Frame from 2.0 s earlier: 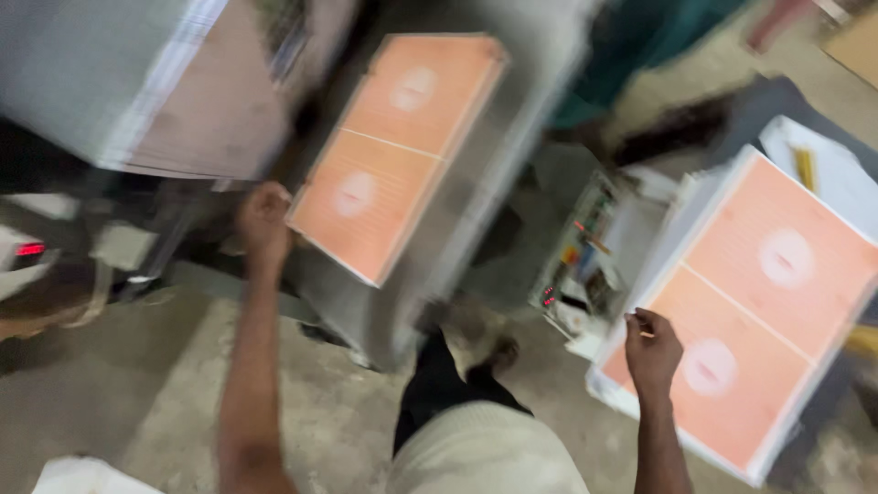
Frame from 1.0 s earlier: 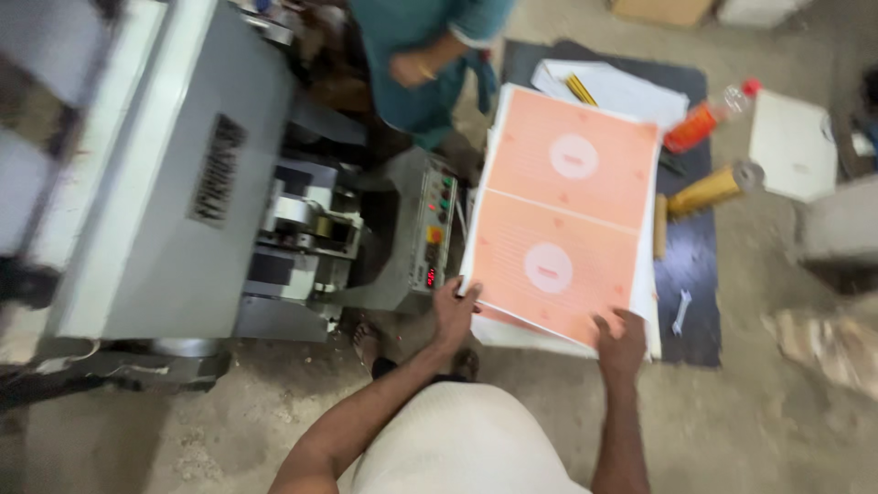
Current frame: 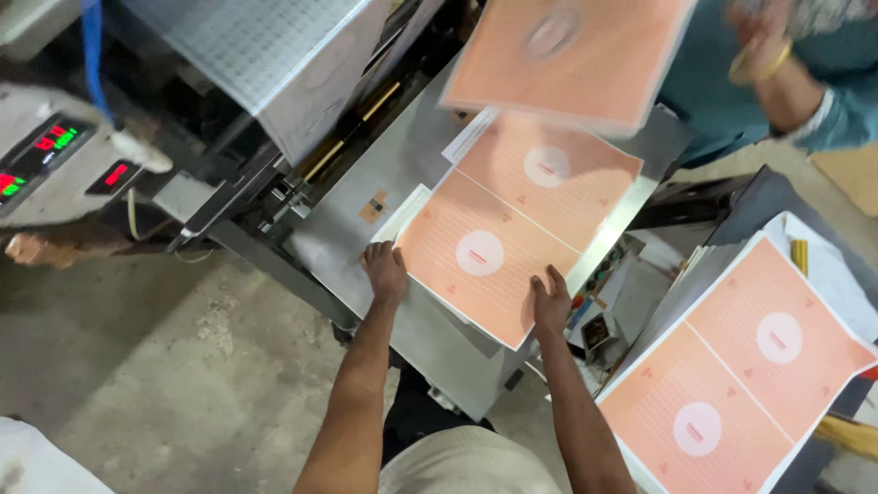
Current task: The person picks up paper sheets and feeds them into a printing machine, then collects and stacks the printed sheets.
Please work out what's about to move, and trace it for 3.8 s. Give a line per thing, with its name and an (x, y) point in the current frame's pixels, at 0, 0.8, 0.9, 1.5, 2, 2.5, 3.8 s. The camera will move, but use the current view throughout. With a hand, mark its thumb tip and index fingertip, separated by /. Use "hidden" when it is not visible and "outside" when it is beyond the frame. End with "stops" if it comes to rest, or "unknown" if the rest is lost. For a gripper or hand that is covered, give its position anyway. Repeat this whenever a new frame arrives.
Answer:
orange printed sheet: (514, 213) (508, 154) (508, 154) (508, 154) (508, 154) (508, 154) hidden
orange printed sheet: (738, 383) (738, 383) (738, 383) (738, 383) (718, 350) (562, 219) hidden
left hand: (400, 250)/(395, 245) (389, 174)/(389, 165) (455, 210)/(457, 203) (630, 451)/(632, 428) (679, 389)/(677, 369) (428, 258)/(423, 254) (595, 372)/(593, 343)
right hand: (534, 276)/(549, 265) (696, 425)/(702, 427) (727, 476)/(732, 481) outside (746, 490)/(739, 461) (581, 309)/(599, 295) outside

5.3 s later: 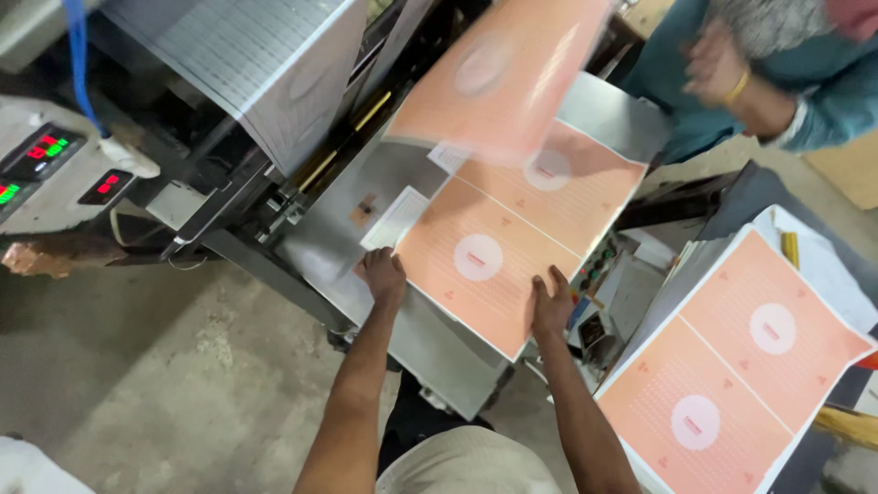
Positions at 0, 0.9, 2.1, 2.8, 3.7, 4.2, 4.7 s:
orange printed sheet: (514, 215) (460, 149) (460, 149) (460, 149) hidden hidden hidden
orange printed sheet: (735, 375) (735, 375) (749, 371) (504, 217) hidden hidden hidden
orange printed sheet: hidden hidden (739, 400) (739, 400) (739, 400) (739, 400) (695, 349)
left hand: (398, 255)/(393, 251) (417, 210)/(423, 202) (655, 384)/(651, 366) (391, 259)/(385, 257) (494, 273)/(495, 269) (630, 440)/(631, 417) (687, 393)/(687, 378)
right hand: (537, 279)/(553, 270) (713, 436)/(719, 443) outside/(756, 461) (528, 283)/(543, 271) outside (681, 493)/outside outside/(772, 483)

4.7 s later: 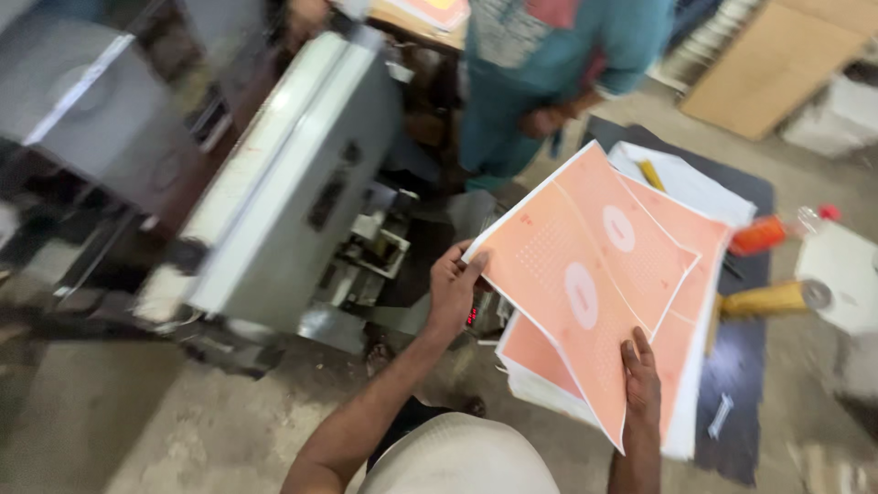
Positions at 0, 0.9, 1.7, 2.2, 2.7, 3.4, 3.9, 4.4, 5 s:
orange printed sheet: (593, 268) (387, 215) hidden hidden hidden (367, 62) hidden hidden hidden
orange printed sheet: (679, 322) (679, 322) (679, 322) (679, 322) (585, 254) (390, 202) (342, 184) stops
orange printed sheet: hidden hidden hidden hidden (651, 286) (651, 286) (651, 286) (651, 286) (618, 268)
left hand: (484, 254)/(487, 246) (274, 265)/(266, 265) (379, 238)/(379, 235) (526, 340)/(516, 320) (465, 245)/(467, 234) (294, 264)/(289, 263) (241, 244)/(232, 243) (460, 280)/(452, 261) (532, 312)/(527, 305)
right hand: (627, 344)/(633, 330) (411, 227)/(420, 219) (646, 367)/(648, 372) (585, 375)/(592, 376) (611, 333)/(612, 315) (422, 225)/(431, 214) (486, 244)/(492, 236) (608, 362)/(615, 371) (626, 351)/(648, 349)

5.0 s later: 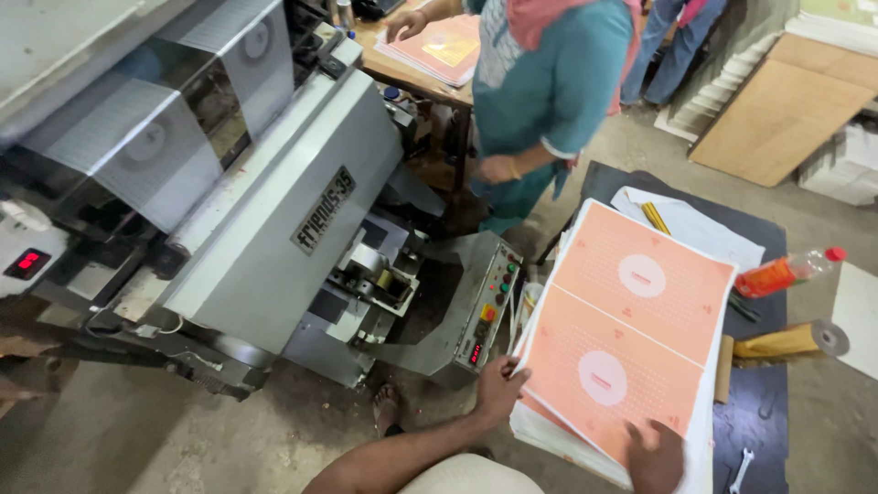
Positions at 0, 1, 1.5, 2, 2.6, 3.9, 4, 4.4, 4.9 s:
orange printed sheet: (624, 327) (630, 345) (633, 354) (626, 341) (625, 328) (627, 315) (626, 314) (631, 311) (636, 321)
left hand: (529, 370)/(525, 362) outside (263, 350)/(262, 333) (529, 378)/(521, 365) (533, 375)/(520, 366) (524, 357)/(525, 355) (522, 353)/(526, 357) (531, 377)/(530, 357) (527, 380)/(523, 372)

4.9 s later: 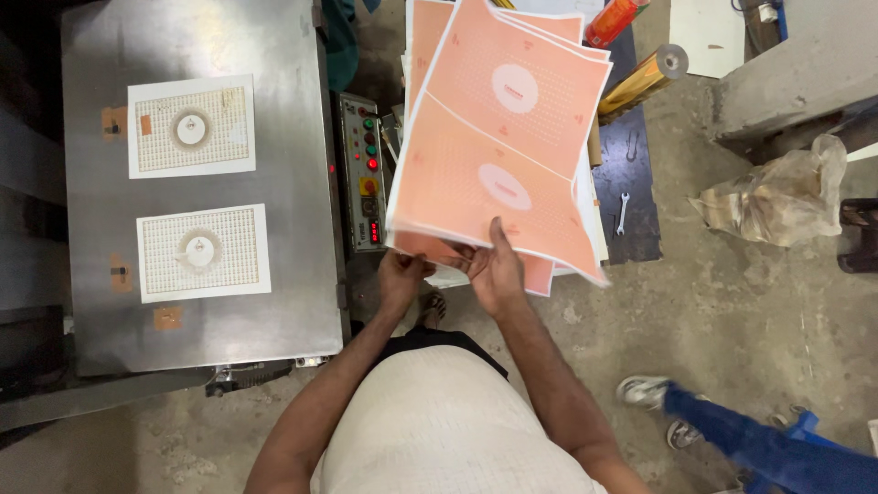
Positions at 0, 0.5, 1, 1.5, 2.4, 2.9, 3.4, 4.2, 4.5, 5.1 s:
orange printed sheet: (503, 141) (501, 139) (414, 156) (163, 120) (79, 173) (90, 138) stops
orange printed sheet: hidden hidden (517, 137) (517, 137) (517, 137) (517, 137) (517, 137) (517, 137) (490, 135) (489, 151)
left hand: (422, 256)/(416, 248) (363, 248)/(367, 244) (349, 221)/(344, 192) (186, 253)/(186, 255) (129, 288)/(120, 293) (108, 325)/(98, 328) (288, 462)/(285, 470) (350, 282)/(353, 277) (384, 223)/(382, 223) (388, 216)/(390, 210)
right hand: (498, 220)/(464, 217) (466, 239)/(437, 239) (516, 266)/(515, 256) (351, 218)/(356, 218) (273, 248)/(286, 247) (341, 173)/(348, 165) (342, 132)/(350, 121) (535, 249)/(549, 257) (535, 266)/(532, 277) (544, 274)/(543, 272)

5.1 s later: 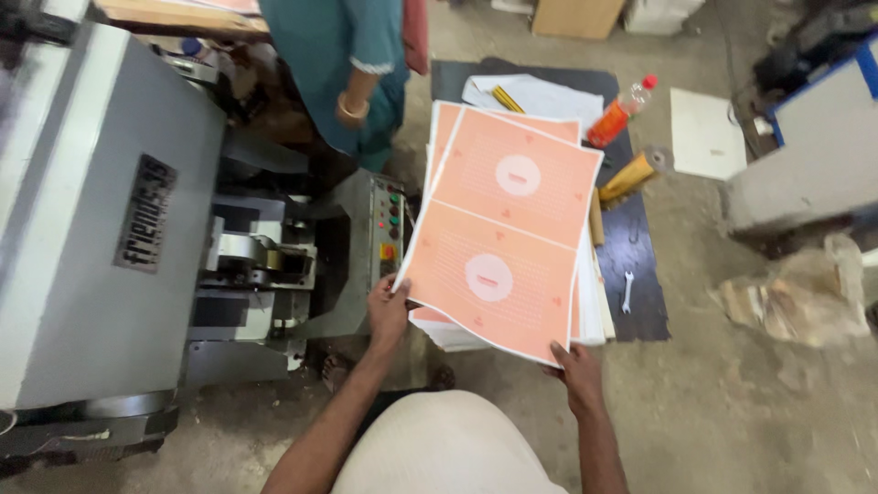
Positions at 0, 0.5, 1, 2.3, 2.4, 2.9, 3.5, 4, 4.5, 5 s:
orange printed sheet: (502, 228) (424, 213) (253, 205) hidden hidden hidden (121, 283) (121, 283) hidden hidden
orange printed sheet: hidden (510, 213) (510, 213) (510, 213) (510, 213) (494, 209) (311, 169) (221, 221) (158, 218) hidden
left hand: (407, 279)/(409, 274) (309, 259)/(314, 249) (193, 313)/(188, 316) (385, 284)/(367, 266) (415, 298)/(399, 283) (406, 260)/(404, 255) (212, 295)/(212, 295) (171, 327)/(163, 329) (68, 308)/(64, 313) (397, 288)/(378, 276)
right hand: (554, 344)/(554, 343) (491, 283)/(478, 273) (320, 248)/(337, 245) (503, 296)/(508, 300) (478, 296)/(485, 299) (545, 300)/(563, 287) (364, 226)/(364, 208) (287, 237)/(294, 226) (394, 240)/(398, 232) (512, 297)/(517, 299)

